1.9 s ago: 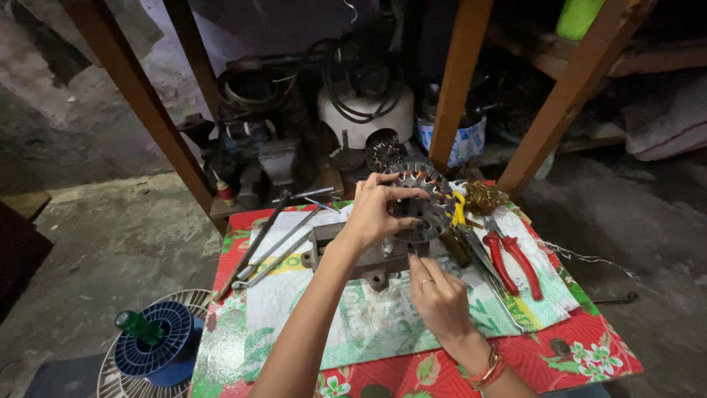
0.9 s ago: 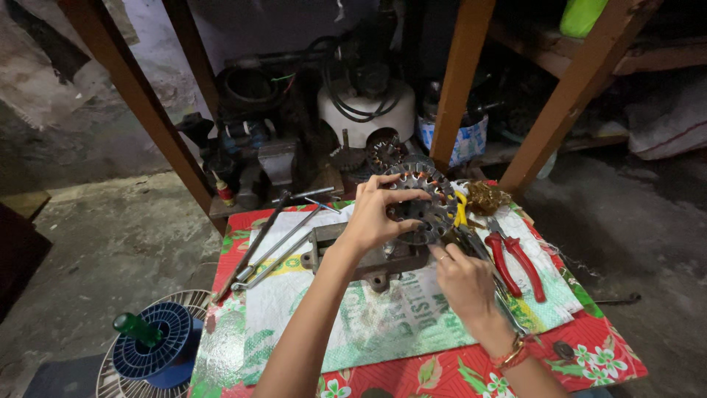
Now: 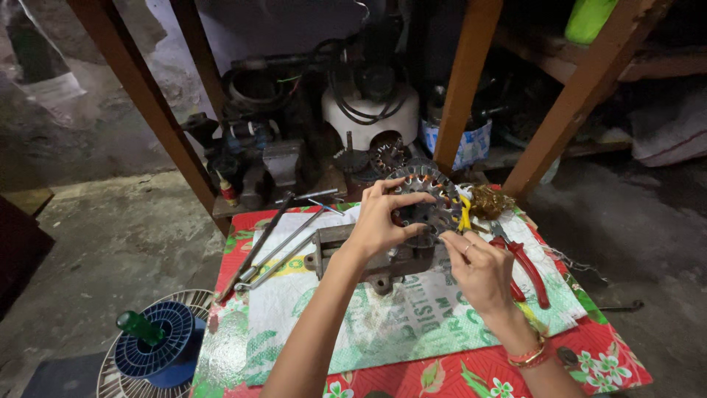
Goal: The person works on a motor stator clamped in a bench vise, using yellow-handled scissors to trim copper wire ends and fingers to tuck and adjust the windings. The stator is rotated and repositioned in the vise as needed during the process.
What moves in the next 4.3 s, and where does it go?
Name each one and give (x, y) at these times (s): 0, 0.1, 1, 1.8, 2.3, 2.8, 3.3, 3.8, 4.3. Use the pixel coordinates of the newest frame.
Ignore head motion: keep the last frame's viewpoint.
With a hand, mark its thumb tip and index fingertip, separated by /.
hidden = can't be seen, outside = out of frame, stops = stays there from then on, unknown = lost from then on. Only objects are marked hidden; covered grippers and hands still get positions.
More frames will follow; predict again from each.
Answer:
thin copper wire: (441, 235) (438, 232) (423, 241) (417, 261) (433, 253) (442, 247) (429, 223) (420, 246) (419, 254)
left hand: (423, 233)/(430, 199) (423, 234)/(430, 199) (424, 236)/(432, 199) (425, 235)/(431, 199) (423, 237)/(430, 199) (420, 231)/(428, 201) (420, 216)/(429, 199) (425, 234)/(431, 199) (425, 234)/(432, 201)
right hand: (448, 241)/(446, 232) (445, 238)/(443, 229) (428, 258)/(424, 245) (423, 282)/(417, 264) (445, 255)/(441, 251) (450, 253)/(444, 246) (441, 235)/(430, 221) (422, 260)/(420, 247) (424, 274)/(419, 261)

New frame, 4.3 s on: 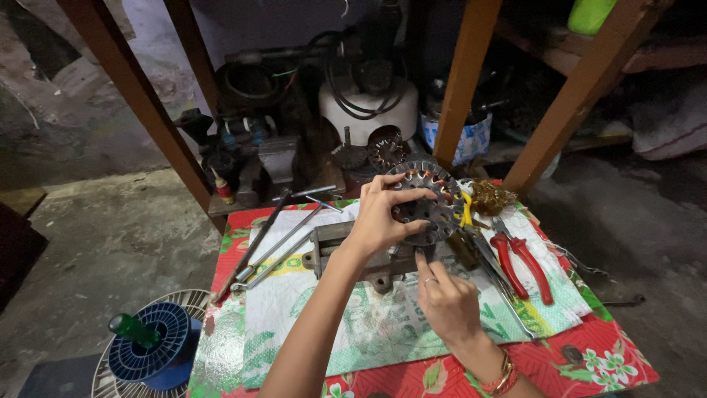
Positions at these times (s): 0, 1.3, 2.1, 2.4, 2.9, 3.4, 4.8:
thin copper wire: (419, 251) (442, 242) (429, 220) (423, 229) (421, 232) (416, 247) (440, 218)
left hand: (425, 231)/(431, 197) (424, 236)/(430, 196) (420, 216)/(432, 194) (426, 224)/(429, 194) (425, 228)/(428, 193) (424, 228)/(428, 194) (421, 214)/(425, 181)
right hand: (424, 271)/(419, 257) (457, 247)/(446, 241) (437, 230)/(426, 215) (430, 249)/(426, 230) (421, 276)/(428, 232) (426, 273)/(416, 252) (447, 223)/(446, 212)

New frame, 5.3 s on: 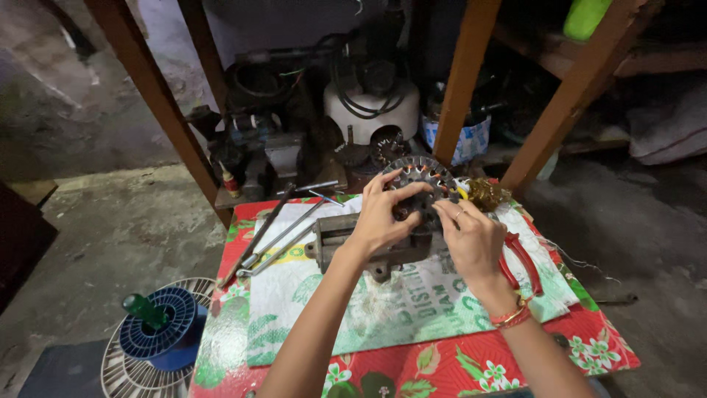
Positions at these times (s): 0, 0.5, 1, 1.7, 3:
thin copper wire: (434, 205) (423, 229) (422, 246) (428, 241) (439, 224)
left hand: (416, 217)/(425, 190) (429, 225)/(431, 193) stops
right hand: (439, 209)/(440, 203) (424, 238)/(424, 229) (428, 268)/(423, 251) (440, 253)/(430, 241) (445, 231)/(443, 224)

